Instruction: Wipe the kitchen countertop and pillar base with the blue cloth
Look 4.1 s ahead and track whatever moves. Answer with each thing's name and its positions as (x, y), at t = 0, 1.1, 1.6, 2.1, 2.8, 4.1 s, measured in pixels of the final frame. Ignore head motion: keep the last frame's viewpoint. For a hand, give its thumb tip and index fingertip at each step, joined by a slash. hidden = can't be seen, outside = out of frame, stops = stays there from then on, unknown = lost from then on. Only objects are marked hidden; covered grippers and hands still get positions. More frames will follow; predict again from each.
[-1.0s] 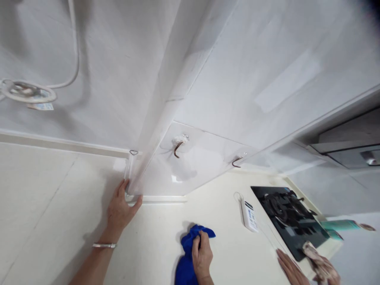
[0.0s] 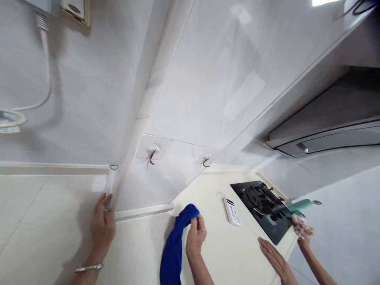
blue cloth: (174, 245) (181, 237) (228, 274) (259, 268) (192, 251) hidden
right hand: (195, 216)/(192, 214) (170, 230)/(165, 227) (286, 243)/(277, 236) (304, 268)/(290, 253) (167, 215)/(164, 206) unknown

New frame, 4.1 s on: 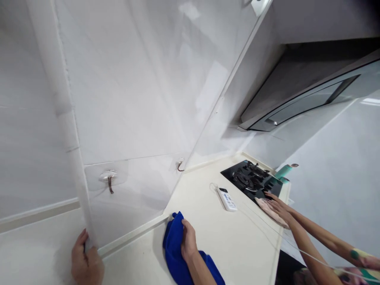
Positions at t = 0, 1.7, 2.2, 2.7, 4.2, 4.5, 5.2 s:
blue cloth: hidden (147, 280) (170, 256) hidden (158, 258) (153, 262) (153, 265)
left hand: (91, 245)/(85, 231) (92, 247)/(88, 232) (92, 247)/(89, 231) (92, 246)/(89, 231) (76, 251)/(85, 233) (63, 252)/(79, 233) (54, 255)/(67, 238)

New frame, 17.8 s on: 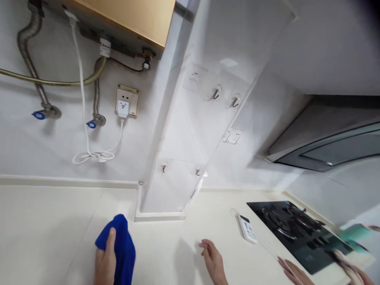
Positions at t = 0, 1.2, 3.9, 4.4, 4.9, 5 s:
blue cloth: hidden (119, 240) (127, 248) (129, 245) (131, 240) (131, 239)
right hand: (204, 244)/(202, 242) (195, 243)/(197, 236) (195, 243)/(197, 233) unknown

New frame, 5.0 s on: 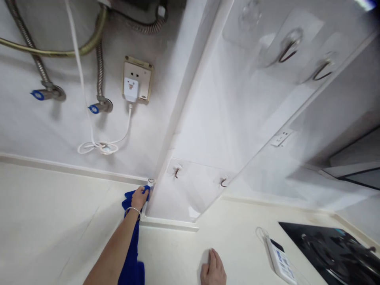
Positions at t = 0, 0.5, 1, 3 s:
blue cloth: (134, 241) (127, 261) (128, 267) (129, 254)
left hand: (147, 190)/(146, 190) (142, 210)/(142, 211) (142, 210)/(142, 210) (137, 220)/(137, 221)

